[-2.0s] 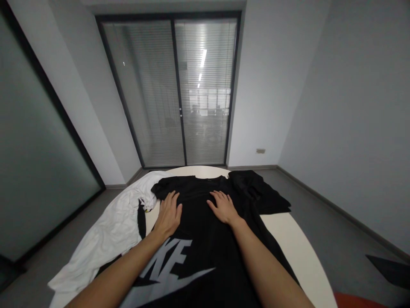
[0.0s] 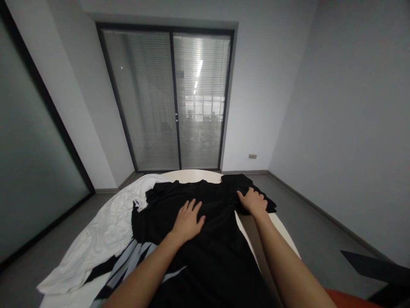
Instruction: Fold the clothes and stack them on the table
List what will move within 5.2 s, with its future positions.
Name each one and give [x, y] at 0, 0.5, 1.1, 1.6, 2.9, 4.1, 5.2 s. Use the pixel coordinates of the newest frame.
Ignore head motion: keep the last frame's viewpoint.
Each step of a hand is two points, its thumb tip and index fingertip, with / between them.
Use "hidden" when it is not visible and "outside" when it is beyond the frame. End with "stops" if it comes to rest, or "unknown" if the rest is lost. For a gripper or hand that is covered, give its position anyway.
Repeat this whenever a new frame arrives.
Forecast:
left hand: [202, 218]/[200, 204] [241, 264]/[240, 233] [210, 216]/[208, 204] [192, 205]/[188, 195] [209, 206]/[205, 200] [217, 217]/[211, 202] [203, 202]/[205, 197]
right hand: [240, 192]/[249, 190] [247, 187]/[246, 181] [244, 191]/[249, 180] [242, 191]/[243, 183] [235, 215]/[227, 210] [227, 199]/[229, 198] [211, 201]/[213, 194]

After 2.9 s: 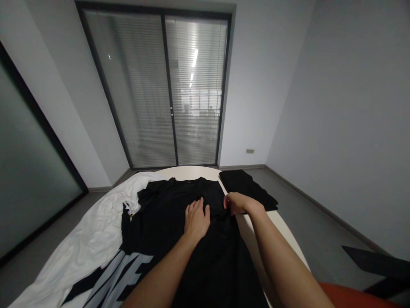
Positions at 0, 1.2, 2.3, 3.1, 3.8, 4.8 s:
black Nike T-shirt: [191, 239] [190, 239] [190, 239] [187, 238] [184, 242] [180, 243]
left hand: [207, 206]/[202, 199] [215, 218]/[209, 201] [200, 202]/[202, 196] [193, 199]/[195, 195] [199, 232]/[195, 213] [189, 233]/[202, 230]
right hand: [235, 215]/[226, 210] [226, 198]/[228, 196] [208, 201]/[211, 193] [199, 217]/[199, 204] [203, 215]/[204, 208] [210, 229]/[207, 221]

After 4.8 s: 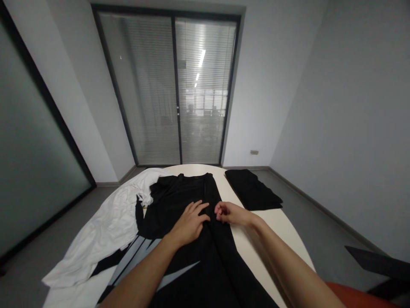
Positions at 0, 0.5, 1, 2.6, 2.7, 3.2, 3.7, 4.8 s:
black Nike T-shirt: [191, 233] [193, 235] [193, 233] [195, 233] [195, 233] [195, 234] [195, 234] [200, 236]
left hand: [199, 224]/[211, 222] [212, 257]/[218, 257] [219, 243]/[227, 242] [231, 286]/[231, 270] [231, 290]/[234, 274] outside/[251, 279] outside [241, 297]/[247, 269]
right hand: [218, 221]/[215, 215] [216, 219]/[214, 216] [220, 212]/[215, 206] [224, 216]/[218, 209] [224, 217]/[219, 209] [224, 216]/[219, 209] [223, 214]/[219, 208] [223, 206]/[216, 203]

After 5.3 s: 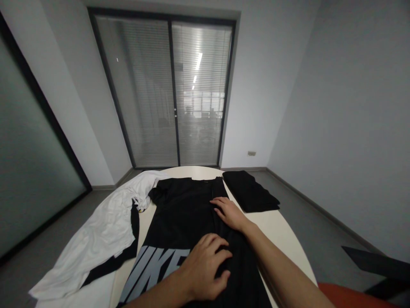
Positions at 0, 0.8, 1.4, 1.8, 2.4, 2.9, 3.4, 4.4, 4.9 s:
black Nike T-shirt: [194, 239] [193, 237] [193, 228] [194, 230] [200, 237] [201, 239] [201, 234] stops
left hand: [229, 278]/[234, 257] [227, 280]/[226, 240] [230, 275]/[227, 238] [230, 276]/[226, 236] [239, 253]/[227, 224] [227, 247]/[225, 227] [167, 197]/[168, 191] [153, 194]/[146, 189] [152, 188]/[146, 181]
right hand: [215, 209]/[209, 204] [214, 205]/[216, 193] [210, 186]/[218, 181] [212, 180]/[215, 179] [216, 191]/[214, 191] [216, 199]/[215, 194] [216, 195]/[215, 195] stops

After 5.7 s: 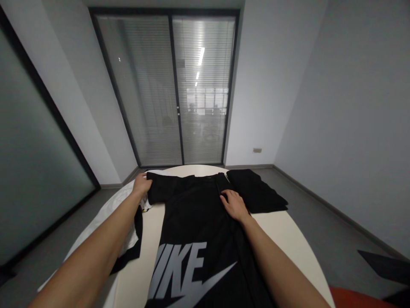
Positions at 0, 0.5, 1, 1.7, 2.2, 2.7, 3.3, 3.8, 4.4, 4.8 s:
left hand: [153, 180]/[150, 174] [151, 183]/[150, 175] [153, 179]/[156, 174] [175, 185]/[173, 172] [163, 208]/[169, 205] [167, 206]/[168, 204] [169, 205]/[170, 202] [170, 206]/[171, 201] [170, 202]/[171, 200] [175, 209]/[171, 203]
right hand: [222, 196]/[222, 194] [210, 205]/[207, 197] [163, 226]/[167, 203] [195, 183]/[191, 180] [188, 197]/[186, 189] [181, 193]/[181, 188] [172, 196]/[169, 189] [174, 196]/[172, 185] [167, 190]/[178, 186] [178, 192]/[178, 186]

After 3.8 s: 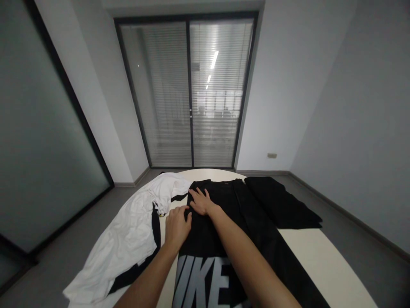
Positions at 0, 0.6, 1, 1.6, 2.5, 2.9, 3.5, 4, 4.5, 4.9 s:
black Nike T-shirt: [226, 239] [226, 240] [227, 239] [245, 243] [247, 247] [240, 251] [241, 255] stops
left hand: [188, 213]/[188, 208] [188, 210]/[189, 207] [194, 218]/[190, 211] [216, 252]/[219, 230] [232, 267]/[241, 270] [218, 262]/[225, 267] [225, 286]/[236, 289] [244, 305]/outside outside/[267, 294] outside/[261, 281]
right hand: [191, 202]/[189, 190] [185, 196]/[194, 192] [196, 199]/[195, 192] [214, 193]/[212, 187] [232, 202]/[229, 196] [238, 219]/[233, 206] [238, 221]/[233, 208] [238, 223]/[233, 209] [238, 227]/[231, 212] [234, 218]/[230, 215]

